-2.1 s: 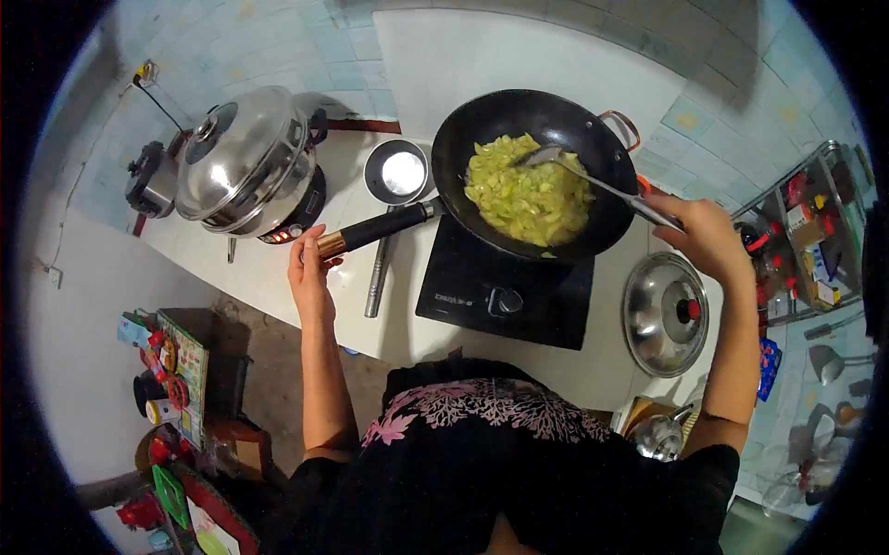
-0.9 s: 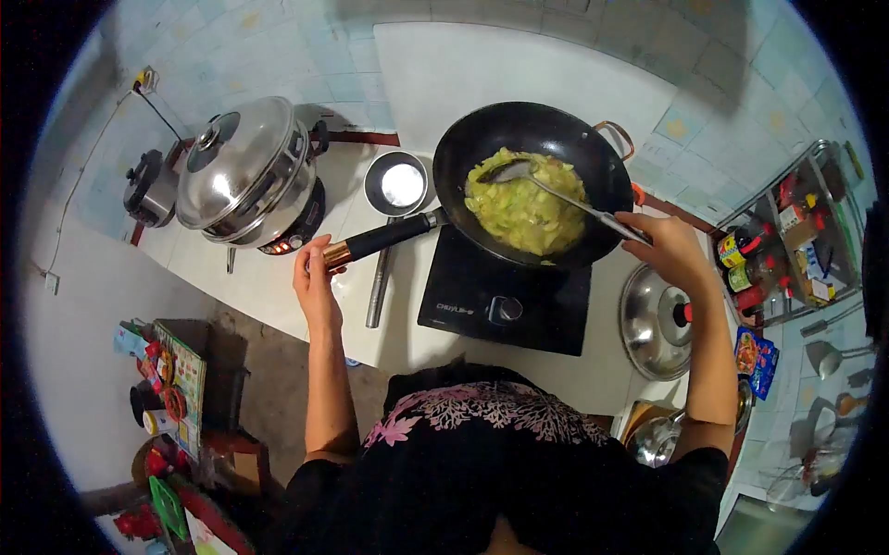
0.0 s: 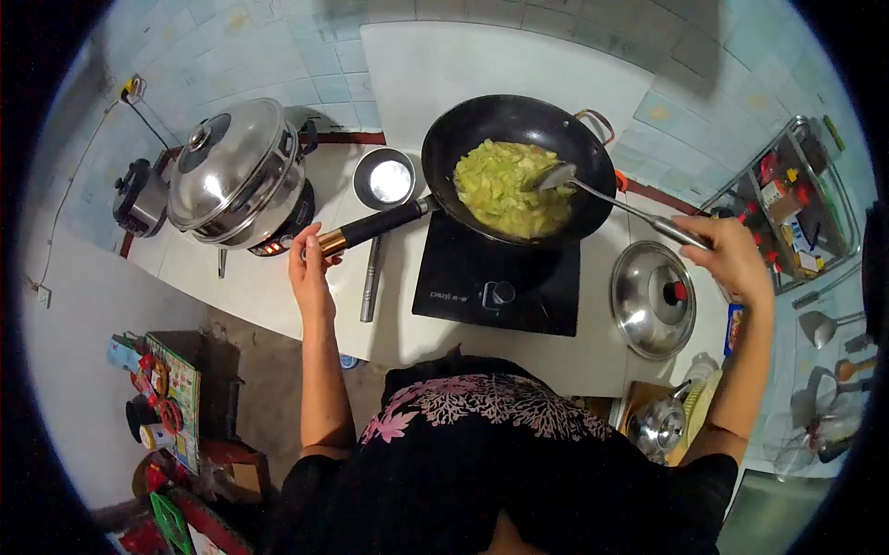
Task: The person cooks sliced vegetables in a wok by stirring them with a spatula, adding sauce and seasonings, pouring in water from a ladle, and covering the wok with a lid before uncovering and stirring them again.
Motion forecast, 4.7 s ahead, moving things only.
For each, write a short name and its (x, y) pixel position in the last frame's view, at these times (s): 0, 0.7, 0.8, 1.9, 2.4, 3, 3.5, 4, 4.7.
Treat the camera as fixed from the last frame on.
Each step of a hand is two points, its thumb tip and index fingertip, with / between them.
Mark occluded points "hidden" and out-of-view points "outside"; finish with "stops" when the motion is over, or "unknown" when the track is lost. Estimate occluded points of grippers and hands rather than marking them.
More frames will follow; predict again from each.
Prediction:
long metal spatula: (621, 205) (630, 217) (624, 214) (538, 224) (538, 242) (539, 247) (504, 236) (374, 224) (346, 223)
steel wok lid with red knob: (653, 300) (653, 300) (653, 300) (653, 300) (653, 300) (653, 299) (688, 253) (542, 166) (512, 177)
left hand: (309, 237)/(318, 226) (307, 244)/(315, 230) (299, 249)/(310, 235) (290, 285)/(303, 279) (387, 354)/(395, 341) (534, 291)/(555, 299) (500, 298)/(516, 296) (343, 312)/(385, 297) (319, 298)/(352, 287)
right hand: (682, 255)/(674, 224) (688, 269)/(689, 241) (676, 265)/(677, 244) (563, 285)/(577, 258) (593, 301)/(595, 299) (669, 292)/(687, 281) (713, 249)/(724, 237) (559, 127)/(558, 98) (523, 132)/(525, 111)

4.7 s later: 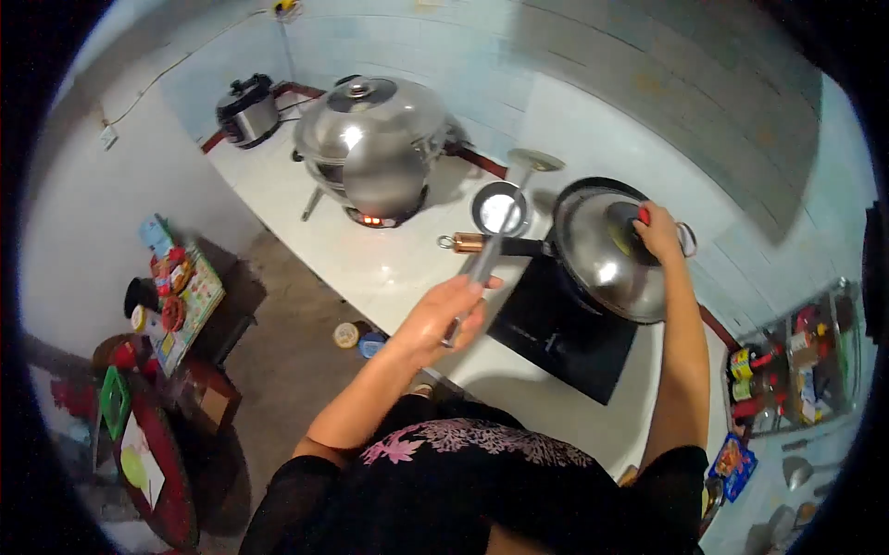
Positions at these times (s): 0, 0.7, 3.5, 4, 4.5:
long metal spatula: (500, 233) (487, 230) hidden (475, 243) (469, 247)

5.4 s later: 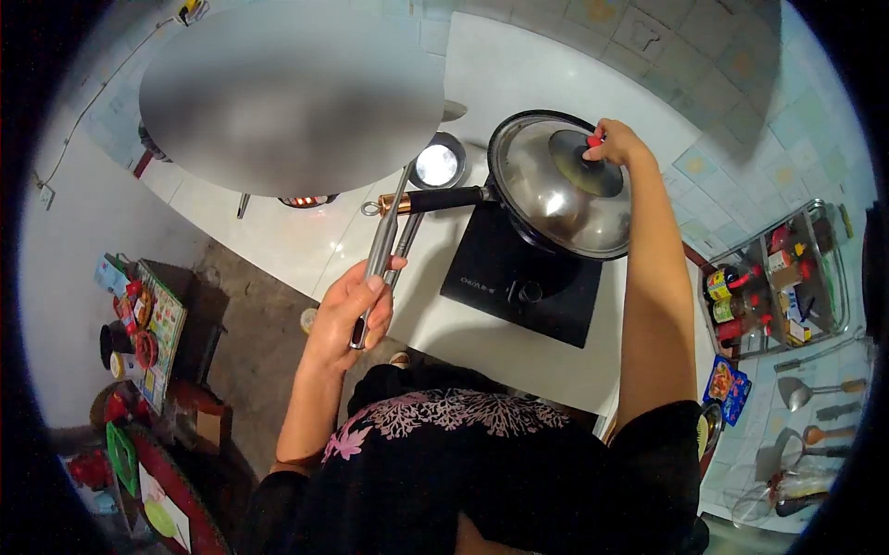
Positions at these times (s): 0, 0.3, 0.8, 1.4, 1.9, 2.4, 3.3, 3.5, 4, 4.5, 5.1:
long metal spatula: (393, 208) (393, 209) (517, 218) (579, 252) (600, 257) (648, 207) (632, 203) (666, 226) (614, 210) (666, 219) (636, 206)
steel wok lid with red knob: (564, 185) (565, 185) (709, 234) (647, 331) stops
left hand: (376, 272)/(402, 265) (375, 275)/(402, 266) (491, 273)/(510, 270) (568, 299)/(567, 306) (587, 329)/(594, 327) (460, 220)/(458, 192) (428, 215)/(422, 188) stops
right hand: (586, 158)/(599, 139) (588, 154)/(602, 139) (743, 233)/(753, 232) (664, 321)/(675, 315) (578, 304)/(554, 304) (678, 263)/(689, 261) (688, 257)/(691, 239) (712, 259)/(716, 248) (635, 249)/(643, 237) (706, 257)/(709, 243) (690, 251)/(692, 232)

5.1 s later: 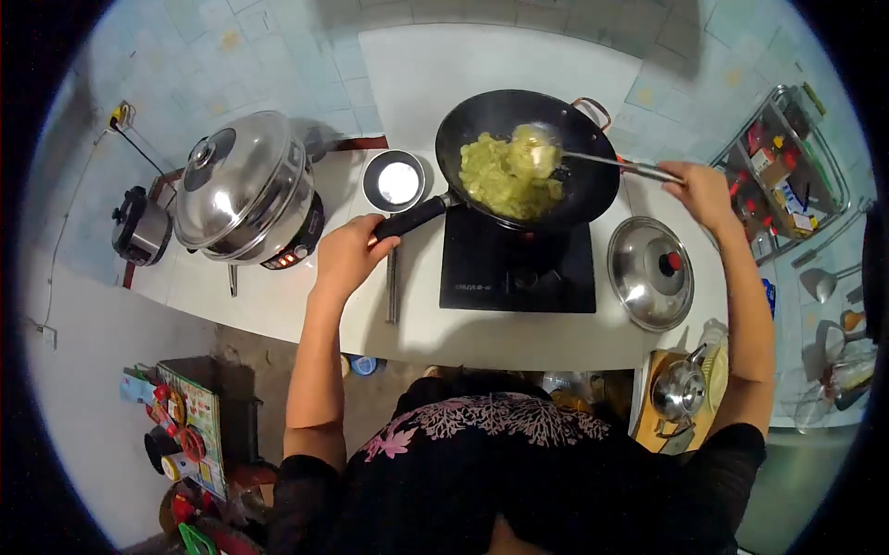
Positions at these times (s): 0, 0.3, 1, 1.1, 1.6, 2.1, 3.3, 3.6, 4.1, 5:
long metal spatula: (597, 160) (612, 193) (589, 163) (600, 148) (571, 167) (630, 153) (620, 170) (572, 163) (623, 189) (574, 135)
right hand: (666, 186)/(662, 166) (673, 208)/(670, 200) (662, 193)/(652, 168) (676, 181)/(664, 157) (617, 195)/(612, 187) (690, 174)/(684, 157) (671, 190)/(669, 178) (628, 198)/(621, 182) (685, 198)/(681, 192) (652, 184)/(637, 156)

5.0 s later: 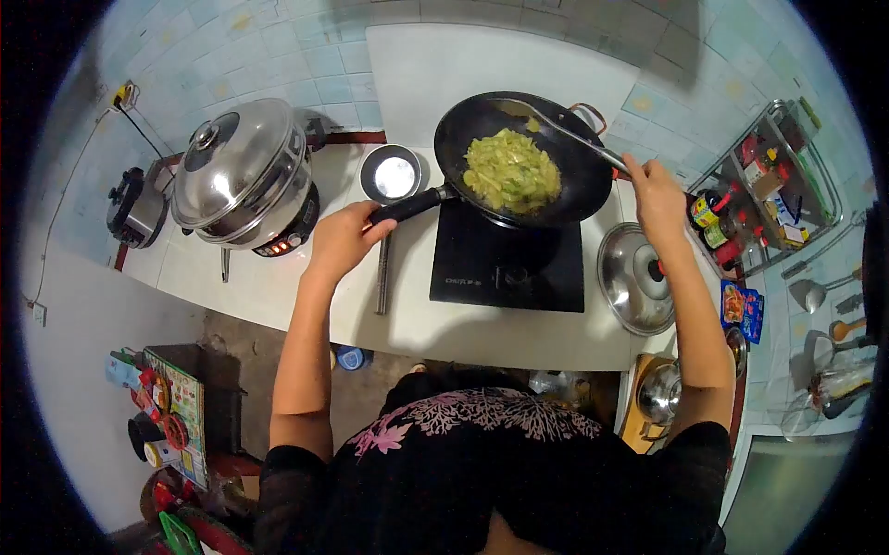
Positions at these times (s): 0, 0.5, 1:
long metal spatula: (569, 135) (567, 168) (560, 197)
left hand: (391, 224)/(376, 210) (394, 278)/(369, 260) (411, 286)/(390, 263)
right hand: (644, 185)/(629, 157) (635, 221)/(617, 193) (609, 265)/(617, 231)

